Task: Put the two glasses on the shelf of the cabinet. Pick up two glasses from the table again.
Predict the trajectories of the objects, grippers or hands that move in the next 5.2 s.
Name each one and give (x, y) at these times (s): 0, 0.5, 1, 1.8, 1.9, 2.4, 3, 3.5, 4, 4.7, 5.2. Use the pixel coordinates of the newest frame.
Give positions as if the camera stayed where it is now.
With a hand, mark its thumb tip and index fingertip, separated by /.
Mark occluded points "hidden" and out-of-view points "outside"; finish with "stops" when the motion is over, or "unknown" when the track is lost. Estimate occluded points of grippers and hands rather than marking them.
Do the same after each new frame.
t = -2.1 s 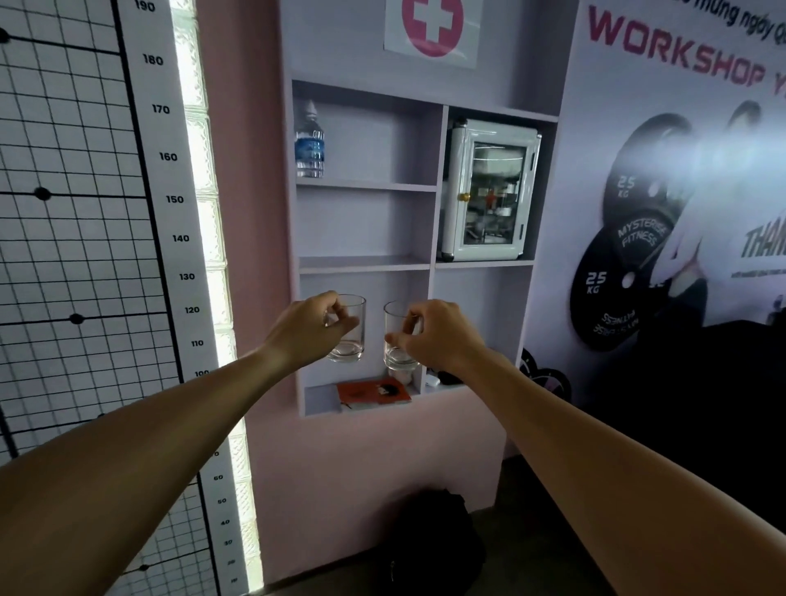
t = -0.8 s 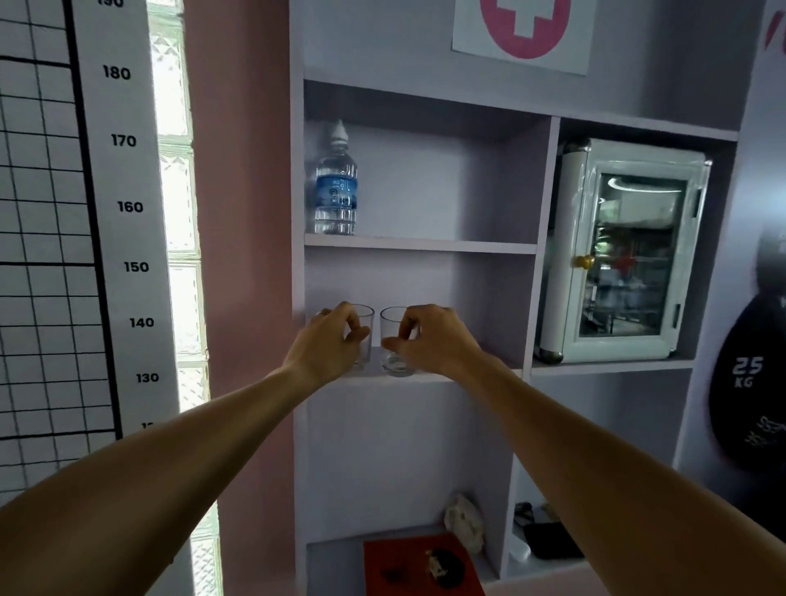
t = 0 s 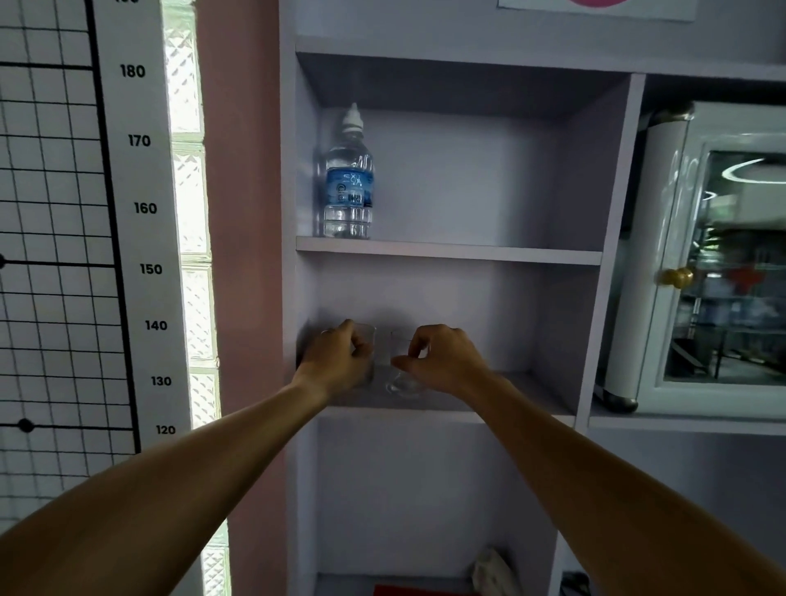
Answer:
clear drinking glass: (361, 355) (360, 350) (354, 344) (340, 338) (340, 339) (347, 342) hidden hidden hidden hidden hidden
clear drinking glass: (404, 361) (400, 354) (387, 347) (373, 343) (375, 342) (383, 344) hidden hidden hidden hidden hidden
left hand: (363, 346)/(358, 352) (363, 345)/(359, 331) (350, 348)/(359, 344) (360, 353)/(360, 349) (351, 358)/(353, 358) (301, 406)/(280, 402) unknown
right hand: (392, 360)/(411, 360) (395, 353)/(404, 329) (387, 350)/(401, 318) (385, 351)/(395, 327) (388, 356)/(393, 339) (326, 388)/(322, 383) unknown

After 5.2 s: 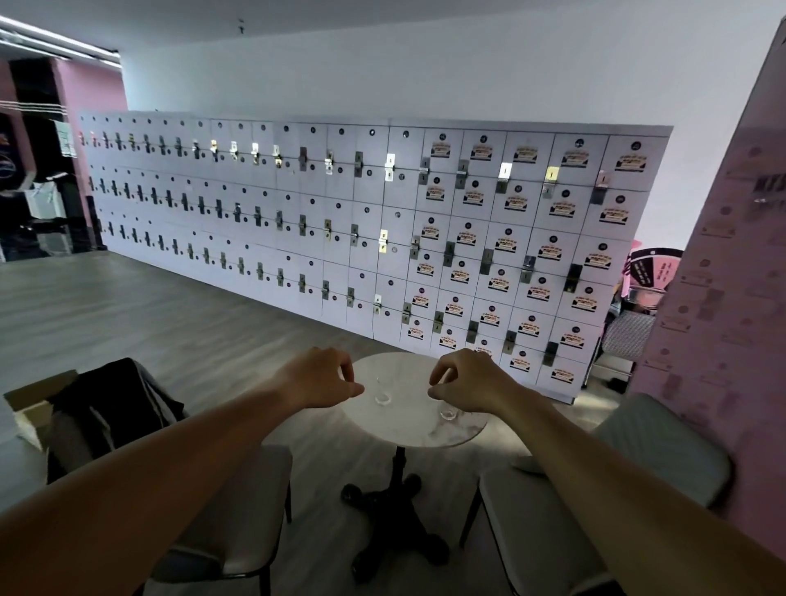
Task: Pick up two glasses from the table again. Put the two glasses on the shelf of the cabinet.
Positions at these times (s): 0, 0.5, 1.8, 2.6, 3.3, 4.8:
clear drinking glass: (383, 390) (383, 390) (383, 390) (383, 390) (421, 331) hidden
clear drinking glass: (448, 408) (448, 408) (448, 408) (447, 403) (487, 354) hidden
left hand: (363, 386)/(352, 384) (372, 318)/(363, 317) (391, 373)/(388, 374) (388, 385)/(383, 386) (425, 332)/(424, 329) unknown
right hand: (428, 392)/(429, 386) (418, 322)/(419, 320) (441, 375)/(440, 378) (441, 399)/(449, 399) (482, 352)/(486, 355) unknown

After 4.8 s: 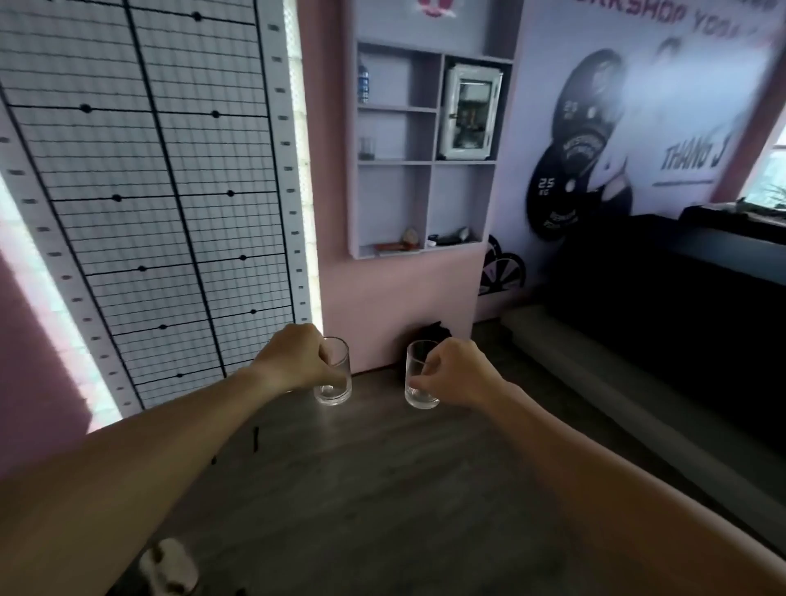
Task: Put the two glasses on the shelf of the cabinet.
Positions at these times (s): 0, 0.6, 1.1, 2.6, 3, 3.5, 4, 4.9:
clear drinking glass: (332, 371) (364, 275) (396, 248) (384, 152) (381, 145) (380, 143) (375, 145) (372, 146)
clear drinking glass: (422, 375) (423, 283) (442, 254) (411, 156) (402, 146) (396, 145) (393, 146) (384, 146)
left hand: (343, 385)/(319, 380) (371, 287)/(353, 278) (402, 254)/(389, 252) (387, 159)/(380, 156) (383, 151)/(373, 149) (382, 149)/(375, 147) (378, 148)/(374, 146) (370, 146)/(366, 136)
right hand: (409, 377)/(423, 381) (415, 286)/(422, 291) (435, 256)/(443, 259) (407, 161)/(413, 162) (398, 150)/(402, 151) (392, 148)/(395, 149) (389, 149)/(391, 149) (381, 146)/(382, 139)

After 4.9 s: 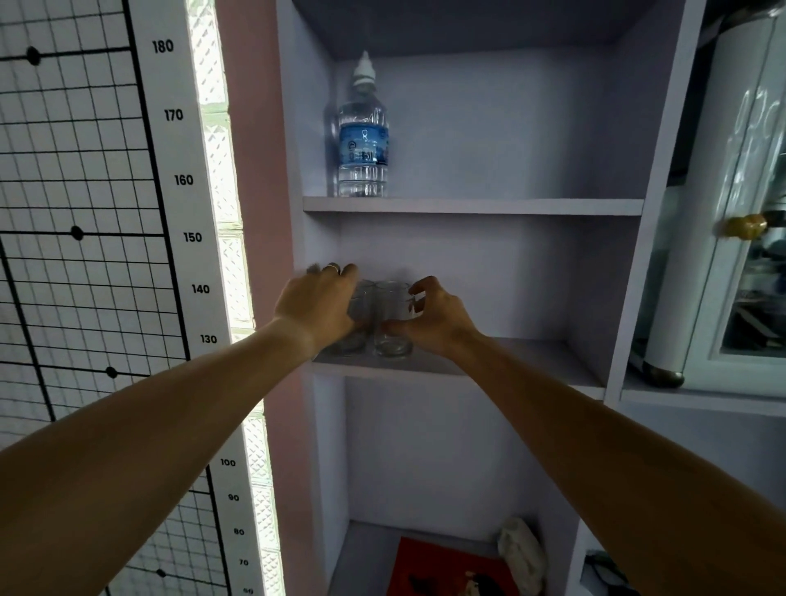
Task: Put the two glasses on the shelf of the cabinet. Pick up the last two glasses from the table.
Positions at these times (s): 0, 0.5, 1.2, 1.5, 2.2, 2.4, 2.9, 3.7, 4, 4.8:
left hand: (354, 314)/(346, 286) (346, 314)/(339, 309) (333, 342)/(322, 348) (262, 373)/(243, 373) unknown
right hand: (380, 322)/(409, 291) (372, 323)/(398, 290) (379, 349)/(391, 345) (309, 380)/(319, 380) unknown

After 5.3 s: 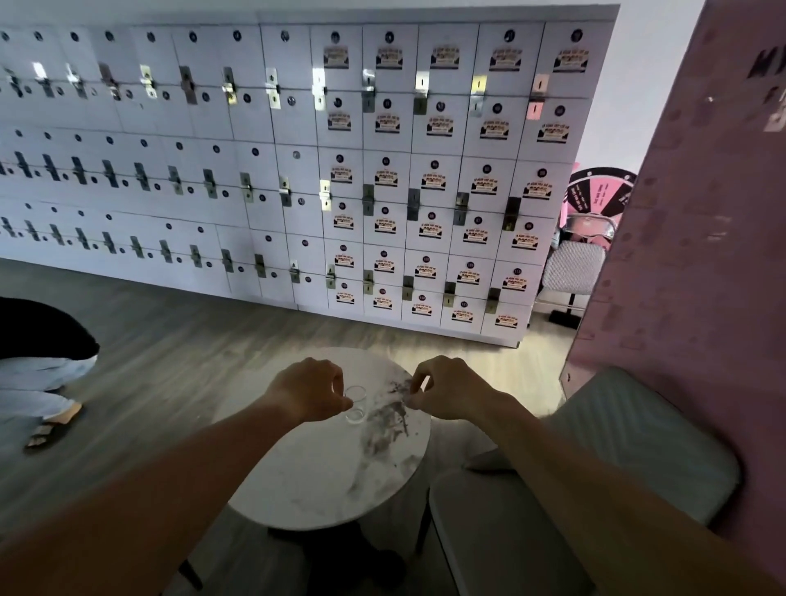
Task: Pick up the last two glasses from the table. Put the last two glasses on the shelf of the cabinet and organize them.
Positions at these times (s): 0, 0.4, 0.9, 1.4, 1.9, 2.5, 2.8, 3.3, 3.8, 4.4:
clear drinking glass: (356, 404) (356, 404) (356, 404) (358, 405) (445, 347) outside hidden hidden hidden hidden
left hand: (352, 401)/(341, 398) (337, 390)/(330, 389) (345, 415)/(340, 400) (354, 415)/(354, 402) (436, 357)/(450, 345) outside unknown
right hand: (405, 401)/(412, 396) (380, 375)/(382, 375) (359, 397)/(358, 390) (356, 395)/(360, 394) (443, 336)/(448, 338) outside unknown

